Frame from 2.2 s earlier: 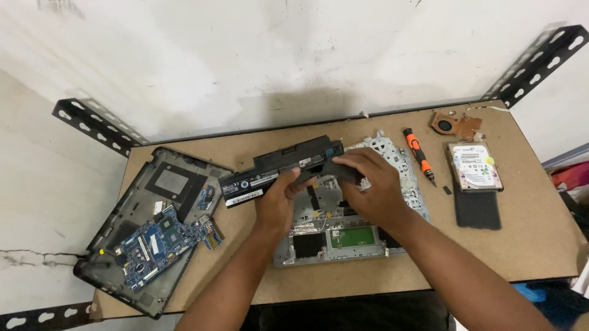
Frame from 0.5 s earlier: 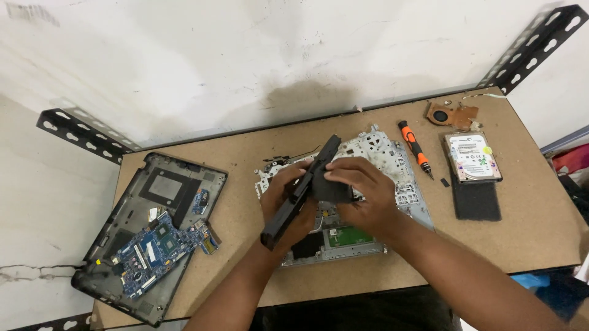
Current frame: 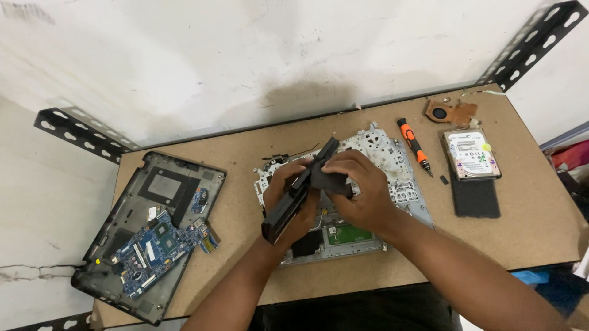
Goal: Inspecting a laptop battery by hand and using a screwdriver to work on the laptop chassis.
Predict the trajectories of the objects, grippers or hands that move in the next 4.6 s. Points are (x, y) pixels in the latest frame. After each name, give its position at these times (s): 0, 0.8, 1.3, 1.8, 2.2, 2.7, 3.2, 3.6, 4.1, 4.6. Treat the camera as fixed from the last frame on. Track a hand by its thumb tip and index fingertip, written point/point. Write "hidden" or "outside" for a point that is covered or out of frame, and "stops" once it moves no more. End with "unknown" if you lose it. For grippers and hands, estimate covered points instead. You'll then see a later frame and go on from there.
black laptop battery: (300, 189) (288, 177) (288, 175) (293, 175) (301, 168) (312, 159) (331, 167) (326, 164) (316, 159) (312, 162)
dark gray cleaning cloth: (331, 181) (356, 146) (358, 146) (353, 157) (363, 148) (377, 135) (405, 119) (397, 125) (363, 142) (326, 188)
left hand: (316, 179)/(303, 170) (298, 175)/(288, 163) (295, 176)/(302, 172) (303, 171)/(302, 163) (320, 191)/(308, 146) (263, 163)/(298, 141) (302, 177)/(316, 160) (290, 171)/(299, 155) (279, 177)/(288, 157) (278, 182)/(283, 162)
right hand: (328, 173)/(321, 169) (343, 145)/(351, 143) (345, 147)/(354, 143) (347, 152)/(352, 149) (355, 141)/(361, 139) (365, 132)/(374, 129) (399, 116)/(403, 121) (401, 125)/(398, 126) (359, 139)/(364, 137) (334, 177)/(310, 169)

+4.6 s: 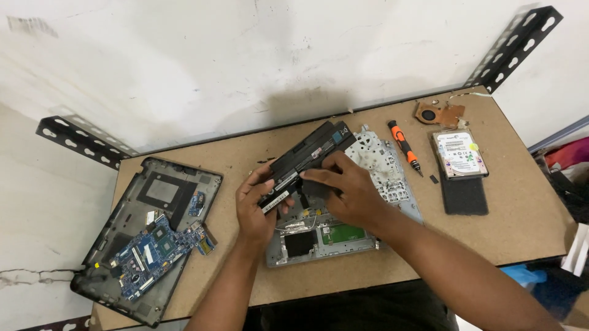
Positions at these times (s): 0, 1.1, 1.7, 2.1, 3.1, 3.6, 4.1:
dark gray cleaning cloth: (318, 188) (319, 179) (348, 157) (332, 175) (355, 150) stops
right hand: (325, 177)/(301, 170) (310, 179)/(303, 164) (337, 154)/(334, 145) (319, 171)/(316, 161) (346, 145)/(342, 134) (347, 148)/(344, 137) (348, 148)/(348, 140)

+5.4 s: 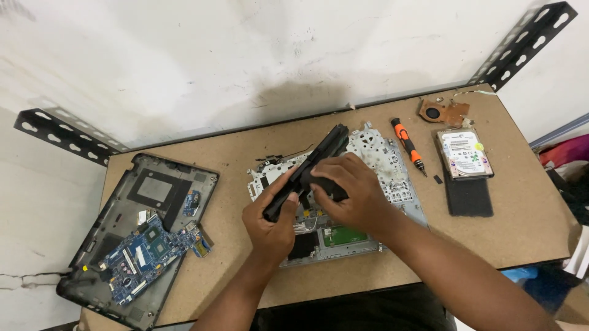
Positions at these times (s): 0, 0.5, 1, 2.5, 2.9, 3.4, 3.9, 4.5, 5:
black laptop battery: (306, 173) (306, 173) (308, 175) (337, 163) (324, 176) (313, 170) (314, 167) (308, 168) (307, 167)
dark gray cleaning cloth: (326, 186) (327, 185) (335, 181) (375, 143) (363, 148) (369, 150) (324, 209) (306, 230) (307, 230)
left hand: (293, 196)/(290, 176) (293, 196)/(290, 175) (296, 197)/(293, 175) (337, 222)/(322, 172) (325, 208)/(323, 190) (310, 194)/(310, 182) (297, 186)/(312, 183) (272, 178)/(304, 181) (265, 177)/(305, 175)
right hand: (313, 181)/(308, 172) (313, 180)/(308, 168) (317, 177)/(317, 165) (358, 137)/(373, 124) (356, 137)/(360, 125) (376, 133)/(363, 137) (302, 203)/(295, 193) (287, 230)/(286, 224) (288, 234)/(288, 230)

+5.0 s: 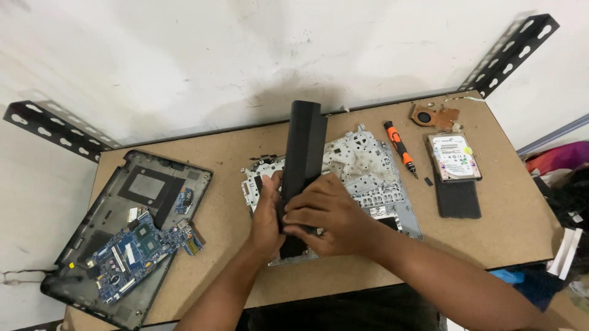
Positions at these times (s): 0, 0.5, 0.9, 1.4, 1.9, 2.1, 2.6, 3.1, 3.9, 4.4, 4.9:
black laptop battery: (303, 164) (324, 166) (321, 167) (316, 158) (324, 163) (321, 165) (324, 172) (320, 171) (319, 173) (319, 171) (305, 165)
dark gray cleaning cloth: (302, 225) (368, 139) (348, 160) (339, 171) (371, 133) (368, 135) (374, 135) (368, 137) (365, 136) (364, 134) (354, 139)
left hand: (260, 173)/(301, 172) (322, 201)/(321, 188) (316, 196)/(308, 177) (298, 192)/(281, 161) (292, 192)/(276, 160) (289, 191)/(276, 159) (293, 191)/(290, 160) (287, 189)/(285, 160) (285, 188)/(286, 160) (289, 187)/(282, 156) (299, 190)/(295, 172)
right hand: (282, 229)/(282, 224) (350, 142)/(364, 131) (330, 168)/(346, 155) (316, 170)/(339, 162) (376, 112)/(374, 120) (372, 114)/(364, 126) (385, 116)/(367, 125) (377, 143)/(364, 132) (366, 135)/(362, 133) (370, 119)/(360, 125) (368, 124)/(347, 127)

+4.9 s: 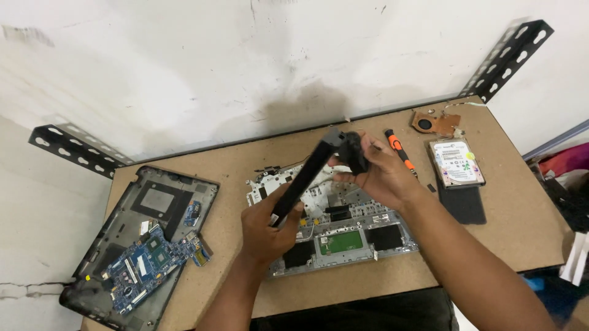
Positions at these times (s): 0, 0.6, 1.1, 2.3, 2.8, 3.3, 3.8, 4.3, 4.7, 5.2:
black laptop battery: (305, 178) (295, 174) (302, 181) (304, 185) (303, 186) (309, 190) (305, 190) (303, 191) (309, 192) (304, 191)
dark gray cleaning cloth: (352, 152) (328, 174) (343, 166) (329, 189) (321, 209) (319, 217) (320, 211) (320, 209) (335, 185) (329, 194)
left hand: (300, 202)/(295, 186) (298, 199)/(304, 198) (296, 203)/(306, 204) (295, 217)/(314, 218) (295, 217)/(310, 224) (302, 241)/(314, 233) (302, 238)/(320, 228) (300, 237)/(320, 225) (307, 240)/(328, 222) (313, 238)/(319, 239)
right hand: (364, 137)/(345, 140) (331, 163)/(320, 164) (327, 168)/(335, 160) (309, 197)/(308, 184) (300, 211)/(299, 202) (301, 216)/(297, 209) (302, 206)/(298, 200) (301, 205)/(296, 199) (319, 182)/(315, 174) (312, 189)/(304, 183)

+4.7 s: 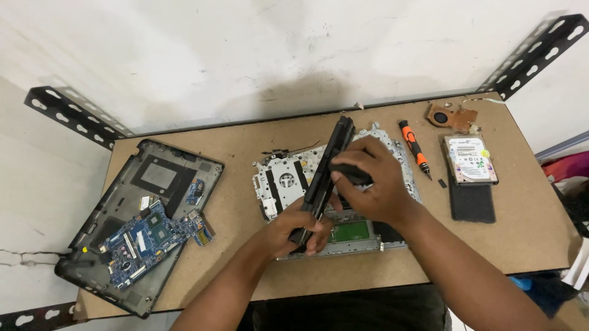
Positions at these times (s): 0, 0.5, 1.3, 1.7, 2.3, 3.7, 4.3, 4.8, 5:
dark gray cleaning cloth: (352, 174) (346, 183) (357, 160) (340, 189) (340, 188) (364, 156) (348, 184) (350, 175) (335, 198)
left hand: (317, 229)/(340, 211) (325, 226)/(332, 228) (320, 229)/(343, 209) (318, 228)/(329, 221) (318, 234)/(337, 207) (327, 230)/(336, 169) (325, 226)/(336, 178) (325, 224)/(337, 171) (323, 219)/(336, 180)
right hand: (335, 169)/(331, 161) (328, 177)/(321, 170) (343, 153)/(343, 145) (324, 181)/(317, 174) (320, 184)/(319, 172) (343, 157)/(349, 141) (327, 178)/(327, 171) (330, 170)/(329, 161) (320, 190)/(317, 184)

